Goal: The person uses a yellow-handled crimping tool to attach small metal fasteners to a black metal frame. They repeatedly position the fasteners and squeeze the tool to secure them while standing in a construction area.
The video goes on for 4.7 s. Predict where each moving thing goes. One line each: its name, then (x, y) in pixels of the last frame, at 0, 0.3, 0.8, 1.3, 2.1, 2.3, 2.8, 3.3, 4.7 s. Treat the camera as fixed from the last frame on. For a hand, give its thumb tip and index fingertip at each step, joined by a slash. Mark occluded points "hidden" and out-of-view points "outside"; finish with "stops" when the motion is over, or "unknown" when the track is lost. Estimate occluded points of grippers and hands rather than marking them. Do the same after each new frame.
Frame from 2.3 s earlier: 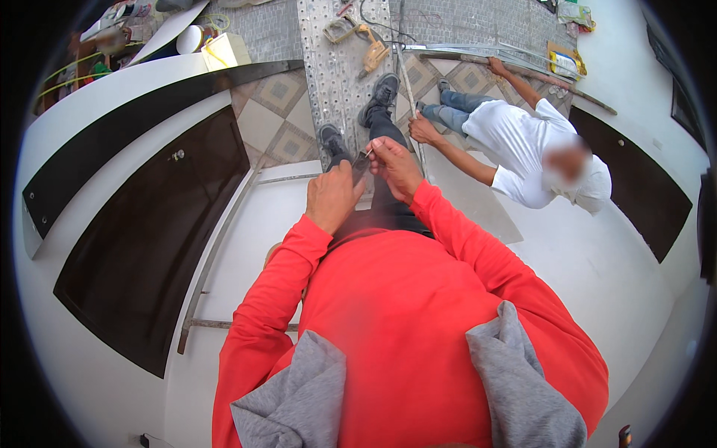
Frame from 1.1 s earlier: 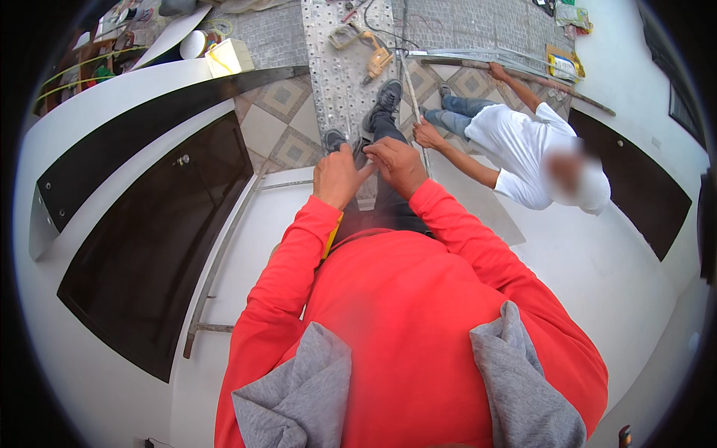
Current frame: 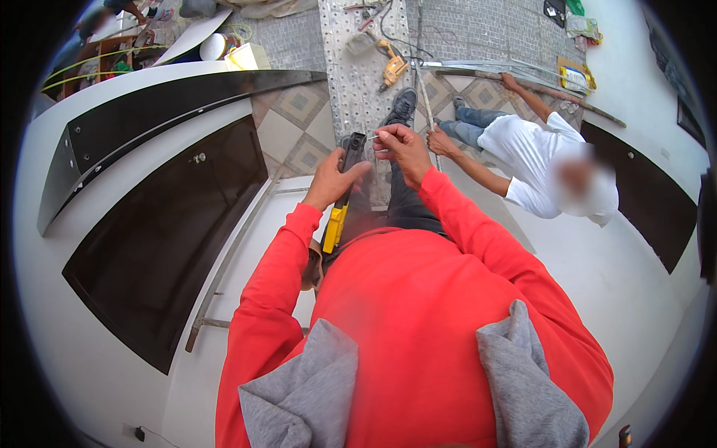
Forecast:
yellow-handled rivet gun: (343, 190) (345, 184) (348, 177) (347, 178) (339, 182) (340, 183) (348, 179) (355, 174) (348, 177)
small metal rivet: (373, 138) (362, 126) (362, 126) (363, 130) (358, 129) (358, 129) (370, 132) hidden hidden
left hand: (366, 158)/(356, 165) (366, 152)/(352, 155) (366, 153)/(343, 146) (362, 151)/(345, 142) (338, 143)/(363, 148) (341, 145)/(361, 146) (363, 160)/(345, 125) (370, 163)/(350, 129) (360, 159)/(346, 126)
right hand: (382, 133)/(376, 133) (372, 130)/(367, 126) (367, 132)/(371, 128) (368, 134)/(373, 131) (364, 130)/(368, 132) (364, 129)/(366, 132) (378, 132)/(372, 130) (375, 135)/(370, 132) (368, 129)/(364, 127)

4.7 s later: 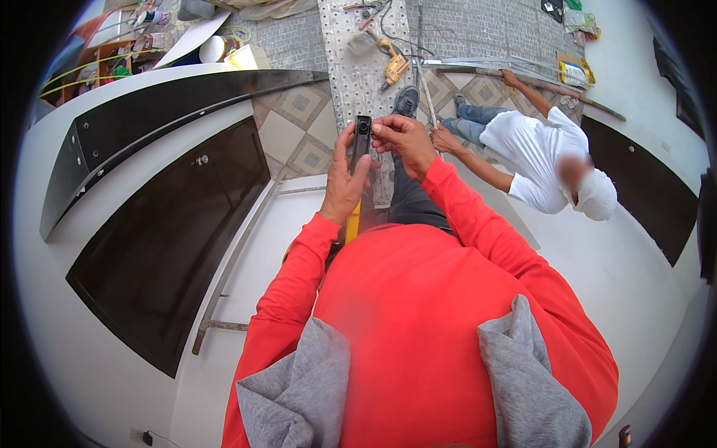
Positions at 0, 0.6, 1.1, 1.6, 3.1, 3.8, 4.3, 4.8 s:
left hand: (368, 155)/(354, 123) (365, 149)/(353, 121) (354, 148)/(346, 122) (354, 149)/(346, 123) (367, 153)/(355, 127) stops
right hand: (375, 126)/(371, 124) (376, 125)/(373, 124) (378, 130)/(370, 125) (376, 130)/(368, 129) (389, 129)/(391, 126) (369, 133)/(377, 130) (371, 144)/(371, 140) (366, 137)/(372, 132)

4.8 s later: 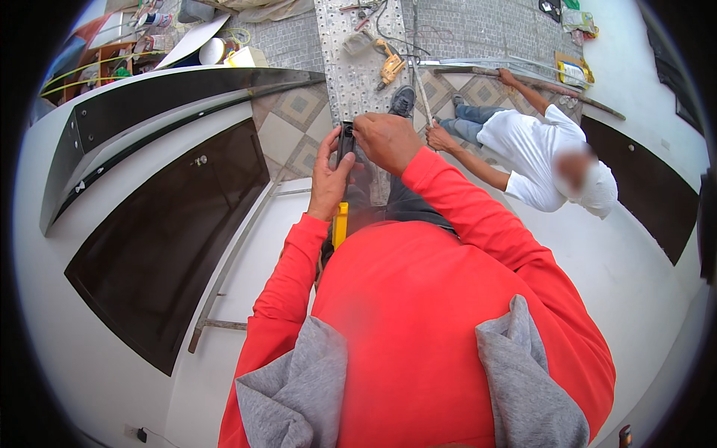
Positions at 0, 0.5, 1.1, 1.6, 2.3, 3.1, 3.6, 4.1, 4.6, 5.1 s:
yellow-handled rivet gun: (343, 174) (346, 168) (342, 186) (344, 186) (349, 177) (349, 182) (353, 173) (350, 170) (343, 172) (316, 189)
left hand: (353, 156)/(340, 128) (357, 158)/(343, 130) (349, 153)/(339, 126) (350, 157)/(342, 127) (360, 166)/(347, 129) (363, 176)/(356, 140) (364, 171)/(357, 136) (361, 166)/(354, 133) (355, 170)/(347, 134) (330, 166)/(319, 127)
right hand: (355, 135)/(361, 131) (353, 141)/(359, 135) (370, 133)/(368, 133) (364, 133)/(363, 133) (369, 134)/(368, 135) (377, 148)/(375, 148) (379, 146)/(376, 147) (374, 143)/(373, 144) (367, 144)/(367, 144) (374, 135)/(368, 135)

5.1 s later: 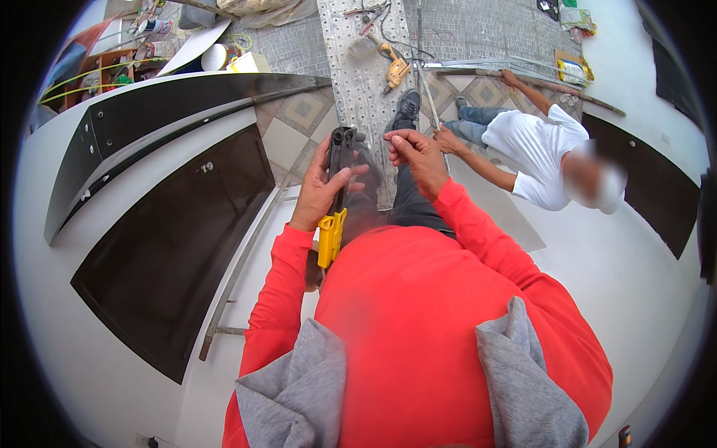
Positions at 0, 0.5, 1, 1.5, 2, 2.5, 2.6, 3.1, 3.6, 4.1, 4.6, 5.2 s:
yellow-handled rivet gun: (336, 194) (300, 212) (312, 224) (331, 209) (375, 197) (385, 158) (383, 158) (365, 153) (363, 181) (378, 177) (391, 181) (414, 206)
small metal rivet: (383, 137) (355, 142) (372, 169) (402, 143) hidden hidden hidden hidden hidden hidden hidden hidden
left hand: (350, 171)/(337, 132) (271, 173)/(307, 151) (280, 189)/(320, 170) (296, 169)/(341, 146) (343, 165)/(366, 113) (359, 169)/(357, 116) (367, 169)/(365, 120) (343, 154)/(352, 125) (345, 168)/(365, 136) (355, 175)/(368, 138) (362, 200)/(371, 143) (376, 184)/(397, 153)
right hand: (391, 140)/(384, 140) (377, 146)/(372, 134) (388, 173)/(390, 162) (396, 165)/(400, 133) (383, 243)/(394, 218) (418, 242)/(430, 224) (414, 234)/(426, 219) (400, 226)/(415, 212) (379, 231)/(398, 214) (402, 235)/(417, 219) (432, 238)/(442, 223) (448, 250)/(452, 232)

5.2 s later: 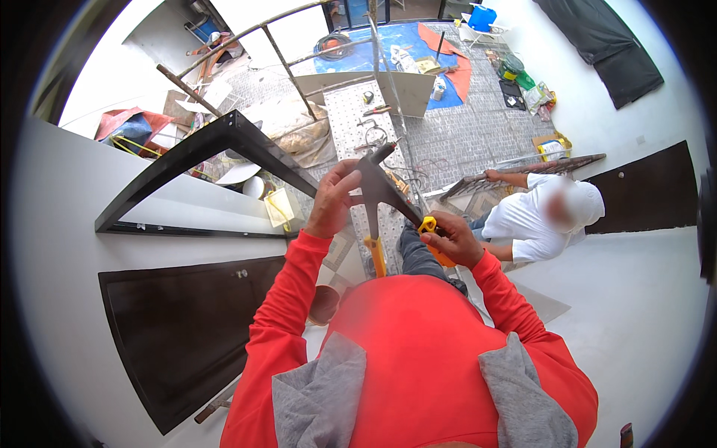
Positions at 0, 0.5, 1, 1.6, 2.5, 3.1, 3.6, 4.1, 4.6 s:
yellow-handled rivet gun: (384, 197) (382, 199) (378, 203) (377, 201) (377, 207) (382, 209) (384, 207) (383, 220) (379, 223)
left hand: (356, 172)/(366, 164) (359, 174)/(368, 170) (362, 187)/(372, 184) (368, 201)/(381, 193) (367, 210)/(376, 199) (370, 205)/(377, 194) (374, 210)/(382, 197) (375, 212)/(377, 195) (370, 213)/(374, 202)
right hand: (422, 238)/(424, 230) (417, 244)/(423, 236) (411, 246)/(417, 243) (394, 233)/(403, 223) (394, 238)/(402, 225) (400, 241)/(407, 221) (402, 238)/(405, 219) (394, 190)/(393, 170) (398, 176)/(398, 172)

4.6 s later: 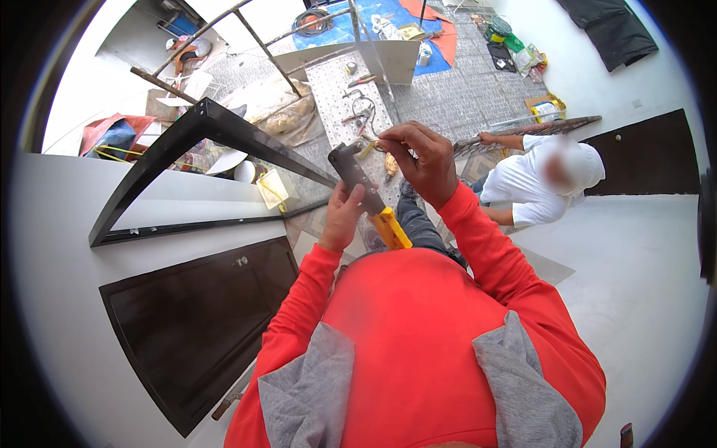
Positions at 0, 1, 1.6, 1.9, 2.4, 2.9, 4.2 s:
yellow-handled rivet gun: (370, 196) (362, 198) (362, 204) (362, 199) (358, 197) (336, 204) (333, 204)
small metal rivet: (371, 140) (369, 143) (370, 150) (369, 144) (367, 144) (372, 169) hidden
left hand: (359, 187)/(363, 174) (353, 185)/(354, 168) (352, 191)/(354, 174) (354, 188)/(356, 172) (352, 185)/(356, 171) (313, 185)/(330, 178) (307, 185)/(330, 174)
right hand: (384, 145)/(384, 141) (364, 171)/(367, 169) (368, 175)/(371, 174) (368, 176)/(369, 170) (363, 170)/(366, 169) (375, 162)/(372, 160) (324, 188)/(327, 181)

